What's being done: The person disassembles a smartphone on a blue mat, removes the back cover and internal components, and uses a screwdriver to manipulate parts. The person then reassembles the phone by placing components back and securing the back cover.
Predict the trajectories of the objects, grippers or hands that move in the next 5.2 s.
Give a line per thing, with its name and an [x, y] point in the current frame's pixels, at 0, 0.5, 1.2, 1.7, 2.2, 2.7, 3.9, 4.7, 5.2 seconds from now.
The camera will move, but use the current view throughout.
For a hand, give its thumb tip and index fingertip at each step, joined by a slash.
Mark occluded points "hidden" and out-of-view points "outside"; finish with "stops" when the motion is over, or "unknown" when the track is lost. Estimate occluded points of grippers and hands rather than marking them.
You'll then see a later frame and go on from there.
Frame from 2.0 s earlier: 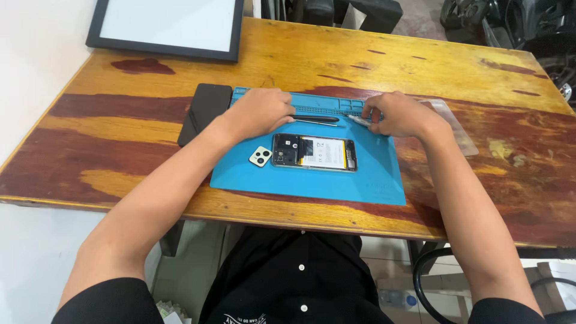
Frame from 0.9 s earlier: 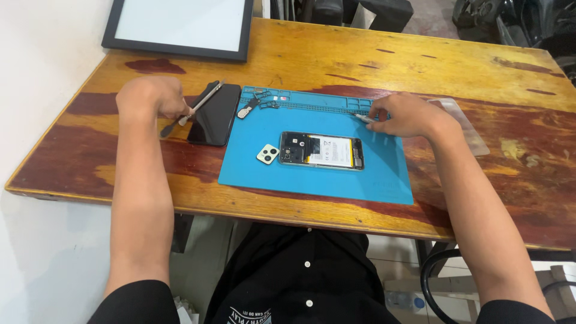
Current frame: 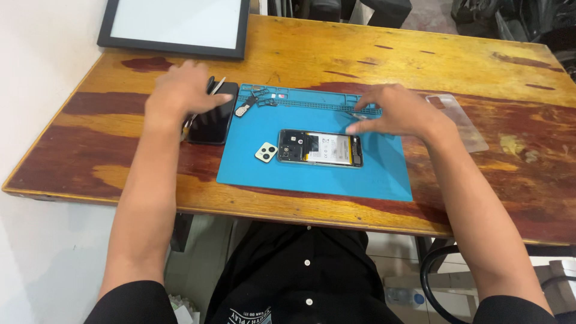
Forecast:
opened smartphone with exposed battery: [320, 148] [319, 149] [320, 150] [320, 150] [322, 149] [319, 142] [320, 122] stops
silver precision screwdriver: [363, 117] [379, 128] [403, 145] [407, 141] [410, 157] stops
left hand: [230, 100]/[203, 86] [294, 175]/[306, 130] [297, 173]/[306, 129] [300, 173]/[306, 130] [301, 171]/[304, 131] [300, 154]/[303, 140] [311, 141]/[329, 107] [300, 140]/[331, 113] [298, 138]/[329, 112]
right hand: [351, 137]/[360, 109] [347, 173]/[338, 134] [396, 135]/[409, 140] [401, 129]/[416, 137] [358, 154]/[365, 129] [348, 160]/[338, 142] [341, 104]/[334, 117] [337, 110]/[336, 108] [337, 112]/[335, 104]

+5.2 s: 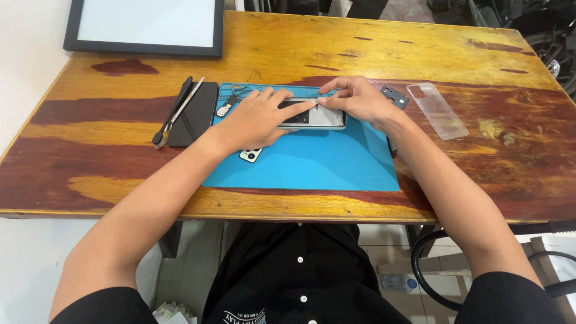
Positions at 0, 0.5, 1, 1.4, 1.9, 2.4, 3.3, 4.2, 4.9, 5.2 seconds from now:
opened smartphone with exposed battery: [304, 114] [304, 96] [300, 87] [297, 94] [285, 99] [297, 82] [306, 96] [302, 78] [271, 72] [248, 59]
left hand: [284, 132]/[313, 103] [295, 112]/[307, 85] [277, 78]/[312, 92] [271, 73]/[314, 90] [288, 89]/[306, 92] [297, 94]/[301, 75] [290, 105]/[300, 84] [302, 89]/[307, 77] [277, 71]/[288, 63] [256, 71]/[265, 58]
right hand: [321, 102]/[319, 95] [344, 63]/[319, 76] [326, 74]/[320, 70] [323, 74]/[319, 79] [311, 81]/[308, 80] [317, 90]/[307, 66] [337, 97]/[326, 88] [310, 99]/[304, 92] [393, 66]/[399, 76] [378, 79]/[381, 78]

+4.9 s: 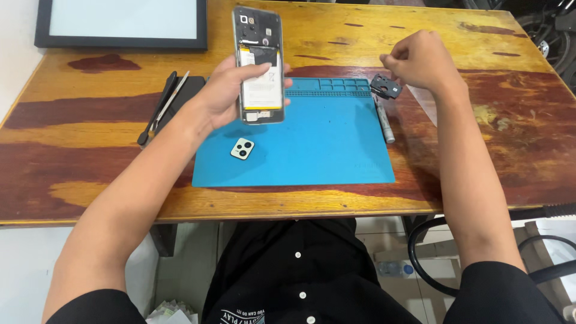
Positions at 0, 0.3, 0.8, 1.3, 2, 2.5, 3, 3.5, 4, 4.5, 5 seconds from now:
opened smartphone with exposed battery: [259, 66] [235, 52] [274, 95] [275, 98] [269, 92] [269, 93] [268, 93] [266, 92] [201, 42] [146, 33] [176, 50]
left hand: [266, 65]/[276, 56] [244, 65]/[252, 51] [262, 110]/[278, 72] [258, 112]/[276, 76] [253, 111]/[294, 89] [252, 111]/[293, 91] [253, 110]/[293, 90] [253, 108]/[288, 88] [190, 33]/[216, 25] outside/[133, 16] [158, 25]/[176, 22]
right hand: [385, 56]/[391, 65] [370, 69]/[373, 68] [306, 102]/[305, 53] [296, 107]/[293, 72] [311, 80]/[306, 63] [310, 78]/[303, 64] [309, 83]/[302, 63] [309, 86]/[303, 74] [315, 87]/[313, 83] [364, 88]/[381, 90] [375, 119]/[388, 116]

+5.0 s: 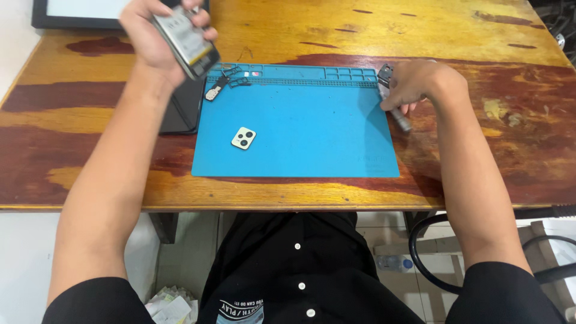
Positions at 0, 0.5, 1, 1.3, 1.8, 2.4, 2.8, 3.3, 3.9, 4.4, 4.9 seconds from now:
opened smartphone with exposed battery: [180, 31] [226, 51] [240, 62] [252, 70] [255, 70] [254, 69] [254, 69] [254, 69] [254, 70] [255, 70] [262, 65]
silver precision screwdriver: [396, 112] [384, 108] [325, 91] [285, 130] [288, 126] [290, 125] [298, 124] [311, 123] [312, 124] [320, 120] [309, 126]
left hand: [161, 4]/[180, 1] [227, 54]/[247, 28] [232, 66]/[262, 43] [245, 71]/[274, 53] [252, 70]/[277, 55] [258, 65]/[273, 53] [259, 68]/[275, 54] [258, 67]/[275, 52] [258, 66]/[275, 53] [261, 60]/[274, 52] [281, 40]/[263, 55]
right hand: [386, 109]/[399, 106] [383, 115]/[388, 102] [320, 106]/[314, 95] [277, 137]/[275, 130] [280, 134]/[284, 132] [276, 130]/[293, 130] [277, 136]/[290, 120] [279, 141]/[289, 111] [275, 135]/[292, 119] [301, 135]/[302, 114] [304, 132]/[271, 113]

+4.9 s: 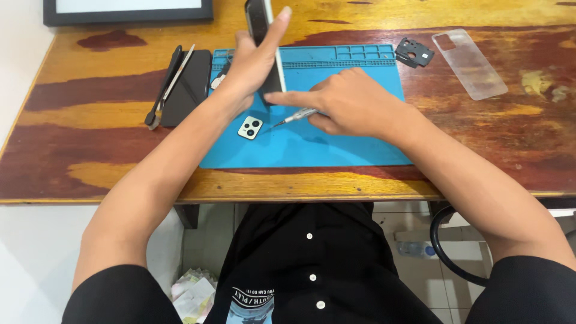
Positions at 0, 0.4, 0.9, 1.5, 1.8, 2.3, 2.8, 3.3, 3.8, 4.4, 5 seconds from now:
opened smartphone with exposed battery: [267, 49] [267, 47] [257, 51] [256, 54] [251, 53] [251, 55] [252, 56] [251, 56] [254, 58] [257, 60] [248, 56]
silver precision screwdriver: [301, 114] [292, 112] [299, 100] [289, 115] [301, 104] [296, 109] stops
left hand: [284, 19]/[270, 37] [286, 23]/[270, 35] [245, 17]/[272, 27] [244, 16]/[270, 26] [236, 12]/[267, 23] [239, 15]/[266, 25] [240, 17]/[267, 27] [247, 20]/[266, 30] [247, 24]/[270, 32] [244, 28]/[277, 33] [231, 20]/[256, 25]
right hand: [313, 118]/[276, 99] [304, 113]/[274, 88] [286, 110]/[280, 99] [274, 130]/[275, 124] [287, 109]/[294, 109] [283, 113]/[291, 113] [282, 113]/[292, 116] [280, 111]/[301, 113] [282, 118]/[301, 109] [281, 117]/[294, 108] [286, 116]/[306, 107]

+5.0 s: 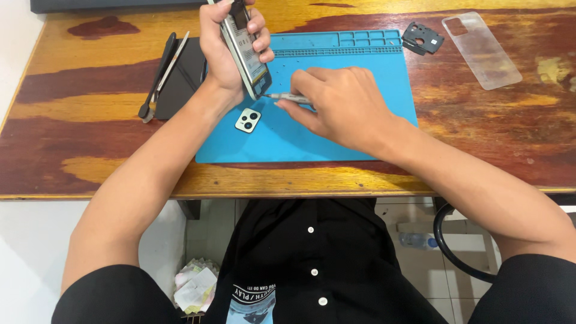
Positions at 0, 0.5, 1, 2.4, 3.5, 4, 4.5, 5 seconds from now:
opened smartphone with exposed battery: [242, 41] [242, 45] [244, 47] [243, 43] [243, 37] [249, 56] [242, 75] [247, 76]
silver precision screwdriver: [293, 98] [293, 98] [296, 101] [297, 75] [330, 61] [332, 52] [329, 45] [323, 47]
left hand: [222, 2]/[250, 7] outside/[251, 11] [226, 3]/[256, 15] outside/[248, 16] [239, 3]/[272, 13] [250, 72]/[284, 54] [243, 80]/[287, 45] [252, 79]/[283, 68]
right hand: [283, 106]/[304, 96] [280, 105]/[302, 95] [278, 105]/[299, 102] [290, 86]/[299, 70] [328, 67]/[322, 55] [329, 62]/[327, 47] [319, 53]/[321, 37] [312, 55]/[312, 41]

